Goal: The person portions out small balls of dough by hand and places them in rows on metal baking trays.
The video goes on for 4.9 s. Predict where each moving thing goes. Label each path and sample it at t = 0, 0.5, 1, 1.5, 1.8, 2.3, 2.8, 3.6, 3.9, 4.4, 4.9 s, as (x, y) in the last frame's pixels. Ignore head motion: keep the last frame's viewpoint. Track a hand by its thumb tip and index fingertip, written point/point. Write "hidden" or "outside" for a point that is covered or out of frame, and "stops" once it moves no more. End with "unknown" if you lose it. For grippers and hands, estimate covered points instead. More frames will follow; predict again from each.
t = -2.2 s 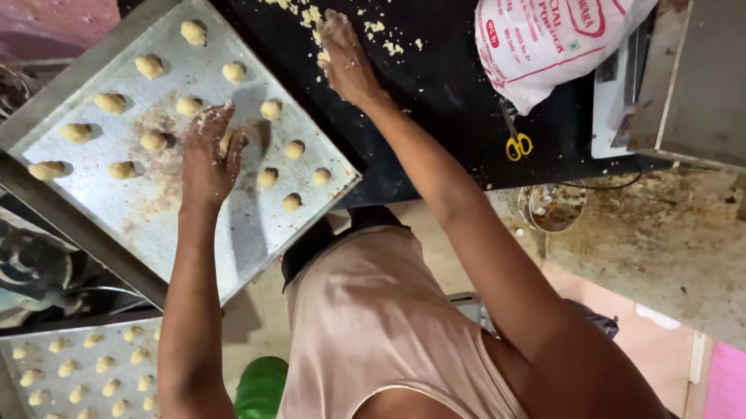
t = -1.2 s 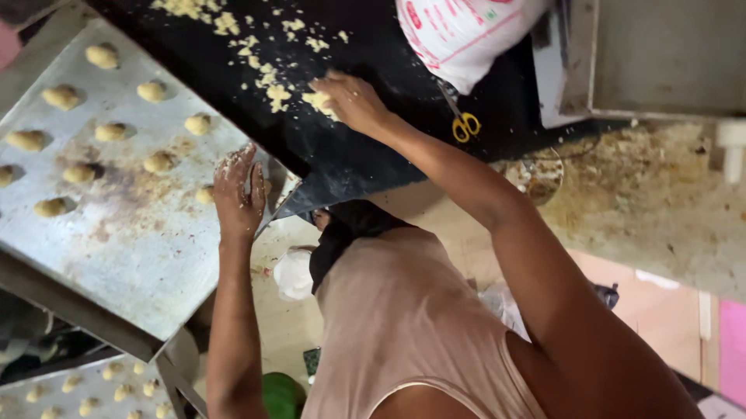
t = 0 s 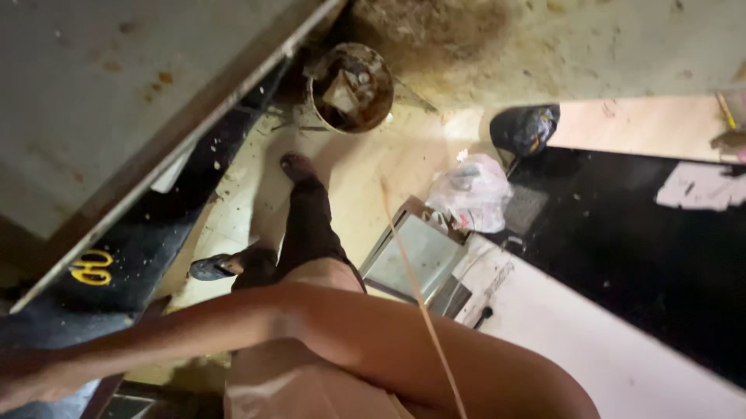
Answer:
right hand: outside outside outside (2, 375)/outside outside (3, 373)/outside (6, 397)/outside outside outside outside outside

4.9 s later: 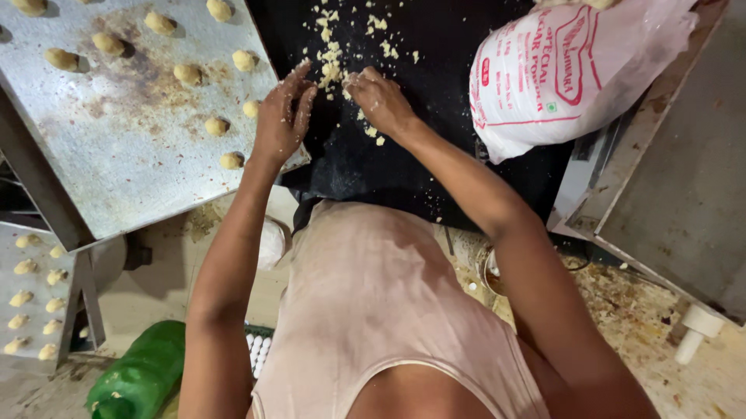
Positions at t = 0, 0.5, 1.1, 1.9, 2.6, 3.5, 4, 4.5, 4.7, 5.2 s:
small lump of pale yellow dough: (352, 84) (352, 88) (365, 80) (357, 69) (368, 63) (381, 69) (389, 81) (399, 81) (409, 86) (404, 88)
left hand: (310, 93)/(304, 64) (311, 93)/(305, 66) (313, 94)/(310, 69) (300, 92)/(295, 66) (298, 88)/(295, 62) (303, 78)/(304, 51) (341, 91)/(344, 69) (383, 150)/(397, 125) (362, 107)/(378, 79) (361, 109)/(365, 84)
right hand: (358, 95)/(343, 84) (361, 90)/(348, 83) (376, 94)/(363, 69) (373, 86)/(357, 48) (379, 73)/(365, 54) (383, 78)/(376, 70) (397, 94)/(384, 77) (401, 92)/(391, 83) (416, 98)/(400, 83) (404, 102)/(395, 78)

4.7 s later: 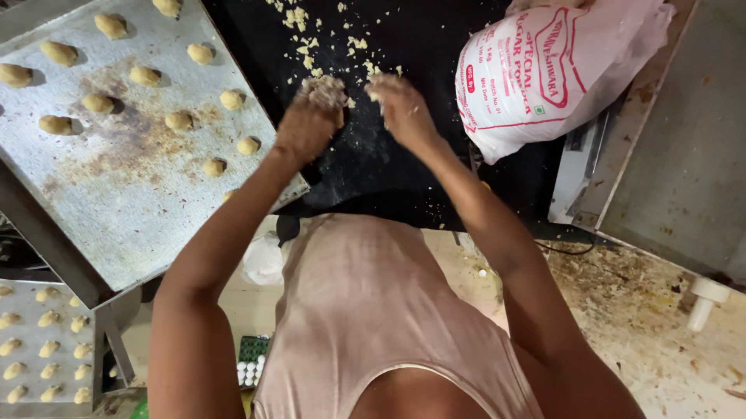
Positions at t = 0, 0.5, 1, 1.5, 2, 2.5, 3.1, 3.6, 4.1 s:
small lump of pale yellow dough: (375, 91) (371, 93) (366, 95) (369, 92) (372, 94) (382, 104) (403, 101) (391, 111) (387, 113)
left hand: (332, 117)/(344, 88) (328, 121)/(328, 97) (322, 125)/(323, 100) (308, 125)/(308, 100) (299, 128)/(298, 102) (290, 127)/(291, 105) (288, 128)/(291, 108) (285, 131)/(286, 110) (232, 135)/(229, 111)
right hand: (384, 101)/(366, 89) (372, 107)/(359, 86) (367, 107)/(362, 81) (366, 103)/(374, 74) (375, 103)/(375, 82) (379, 108)/(379, 85) (402, 112)/(401, 89) (391, 116)/(389, 98) (389, 121)/(391, 100)

